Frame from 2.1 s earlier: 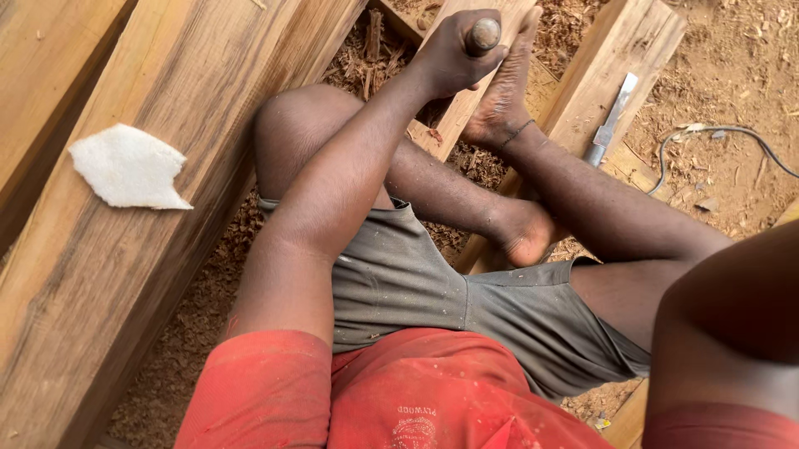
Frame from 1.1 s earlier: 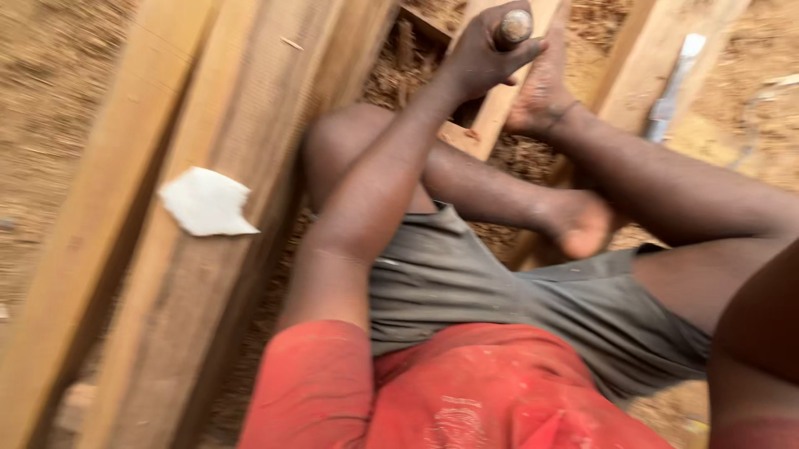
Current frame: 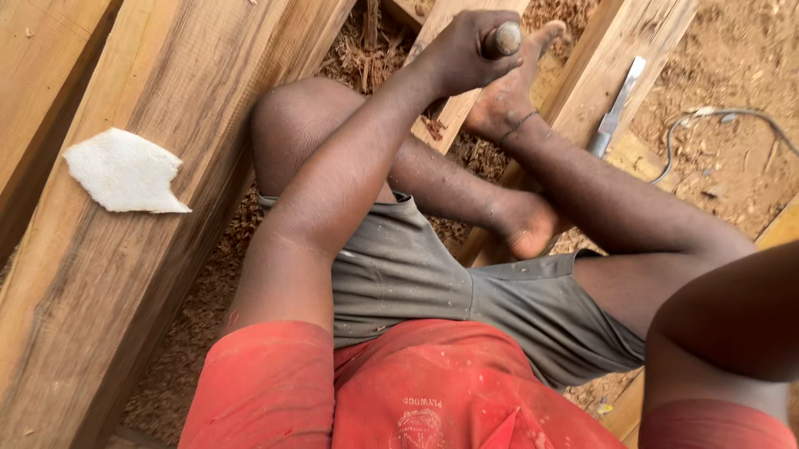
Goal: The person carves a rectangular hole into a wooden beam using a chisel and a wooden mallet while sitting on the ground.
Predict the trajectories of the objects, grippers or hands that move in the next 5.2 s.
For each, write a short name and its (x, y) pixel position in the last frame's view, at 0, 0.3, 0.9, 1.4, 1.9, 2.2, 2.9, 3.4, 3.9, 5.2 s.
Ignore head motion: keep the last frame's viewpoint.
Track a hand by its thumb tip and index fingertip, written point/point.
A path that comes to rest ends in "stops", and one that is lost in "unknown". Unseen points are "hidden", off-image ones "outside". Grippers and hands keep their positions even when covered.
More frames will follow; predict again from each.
wooden-handled chisel: (501, 40) (489, 35) (466, 25) (475, 27) (483, 28) stops
wooden mallet: hidden (549, 94) (536, 62) (525, 37) hidden hidden hidden (532, 45) hidden hidden
left hand: (522, 59)/(516, 46) (511, 75)/(503, 65) (506, 38)/(495, 35) (501, 47)/(494, 50) (507, 45)/(495, 41) (505, 43)/(494, 41) (506, 42)/(495, 40) (503, 45)/(500, 38) (504, 43)/(495, 41) (528, 46)/(515, 19)
right hand: (492, 47)/(471, 47) (586, 148)/(628, 109) (559, 69)/(515, 77) (590, 114)/(622, 88) (567, 32)/(518, 62) (739, 45)/(727, 12) (558, 30)/(505, 54) (587, 140)/(605, 150) (561, 28)/(509, 63) (454, 44)/(455, 49)

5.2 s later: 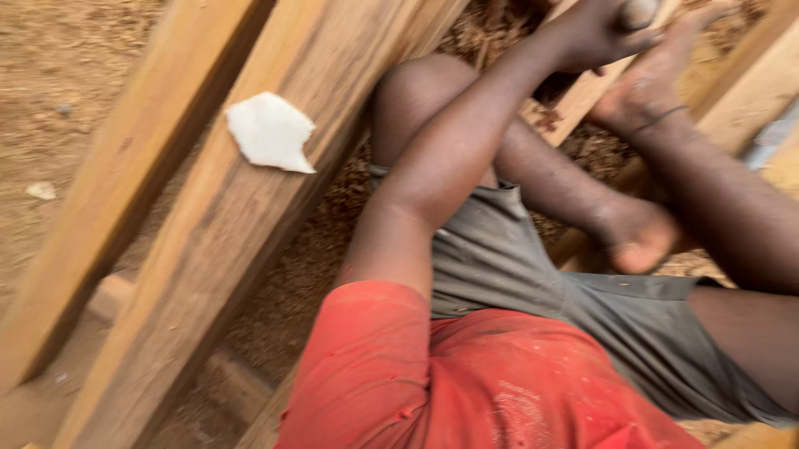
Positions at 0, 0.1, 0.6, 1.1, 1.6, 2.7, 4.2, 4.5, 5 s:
wooden mallet: hidden hidden (786, 4) outside outside outside hidden (662, 52) hidden
left hand: (687, 34)/outside (687, 33)/outside (649, 42)/(641, 18) (654, 29)/(629, 32) (661, 19)/outside (658, 29)/(634, 28) unknown
right hand: (594, 29)/(594, 34) (618, 23)/(618, 28) (769, 123)/(794, 116) (753, 7)/(646, 51) (741, 88)/outside outside (652, 29)/(647, 43) (739, 125)/(753, 130) (626, 14)/(623, 25)

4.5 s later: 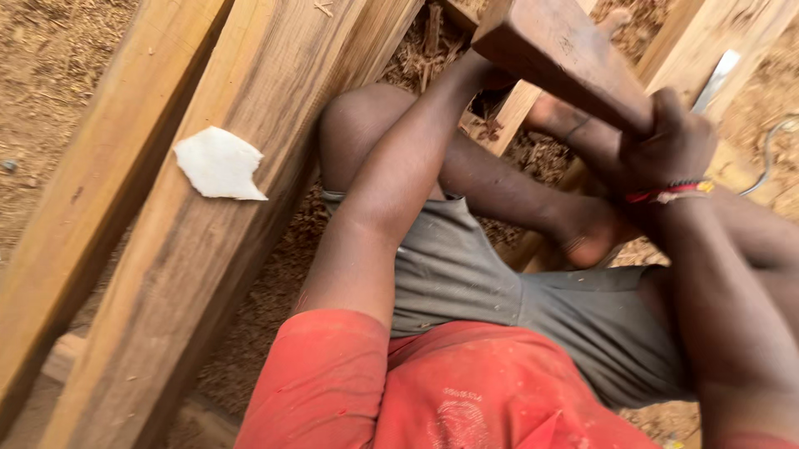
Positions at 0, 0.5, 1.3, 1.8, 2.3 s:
wooden mallet: (568, 62) hidden hidden outside hidden
right hand: (642, 119)/(654, 122) (526, 32)/(527, 42) (607, 18)/(615, 20) (659, 100)/(688, 81) (638, 14)/(605, 22)

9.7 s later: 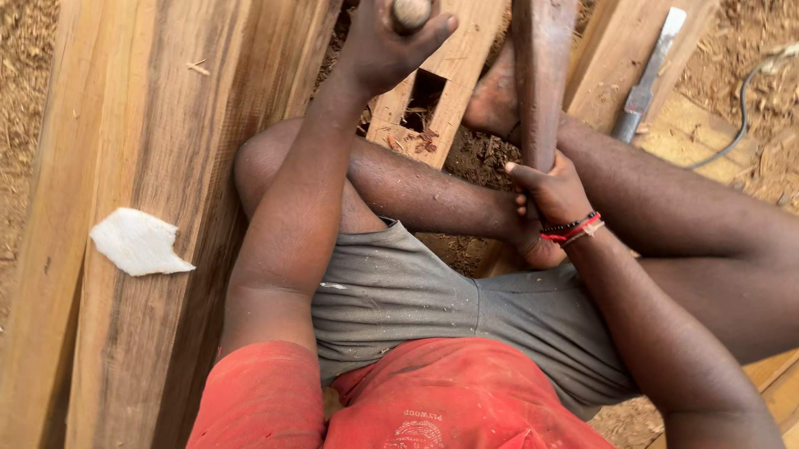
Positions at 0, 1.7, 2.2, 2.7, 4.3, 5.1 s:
wooden mallet: (542, 69) (531, 166) (533, 157) (542, 151) (553, 75) (768, 10)
right hand: (508, 166)/(523, 163) (501, 172)/(512, 175) (499, 173)/(513, 174) (515, 169)/(526, 169) (594, 122)/(607, 115) (697, 92)/outside

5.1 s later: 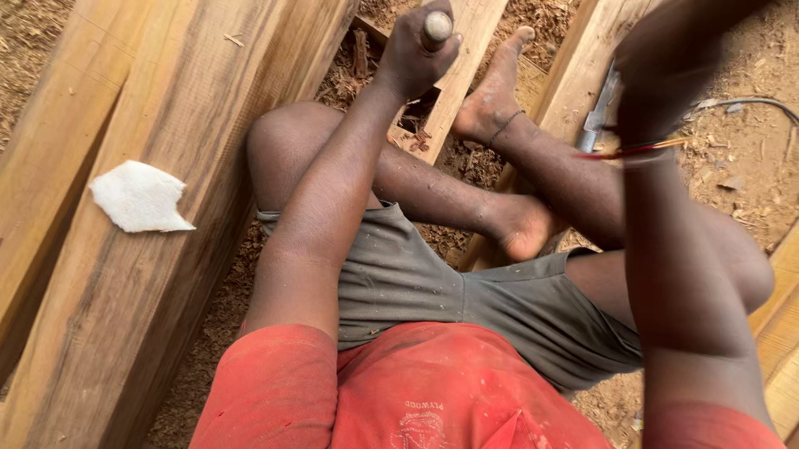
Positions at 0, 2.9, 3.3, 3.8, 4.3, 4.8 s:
wooden-handled chisel: (434, 30) (434, 53) (443, 57) (424, 29) (416, 35) (444, 64)
wooden mallet: (699, 25) (622, 76) (648, 83) (607, 64) (688, 151) (737, 94)
left hand: (458, 37)/(449, 38) (465, 46)/(453, 58) (465, 59)/(452, 55) (454, 35)/(444, 32) (452, 20)/(435, 34) (461, 70)/(450, 71)
right hand: (656, 74)/outside (590, 94)/(606, 84) (619, 97)/(652, 86) (560, 103)/(594, 91) (716, 119)/(713, 109) (633, 119)/(642, 112)

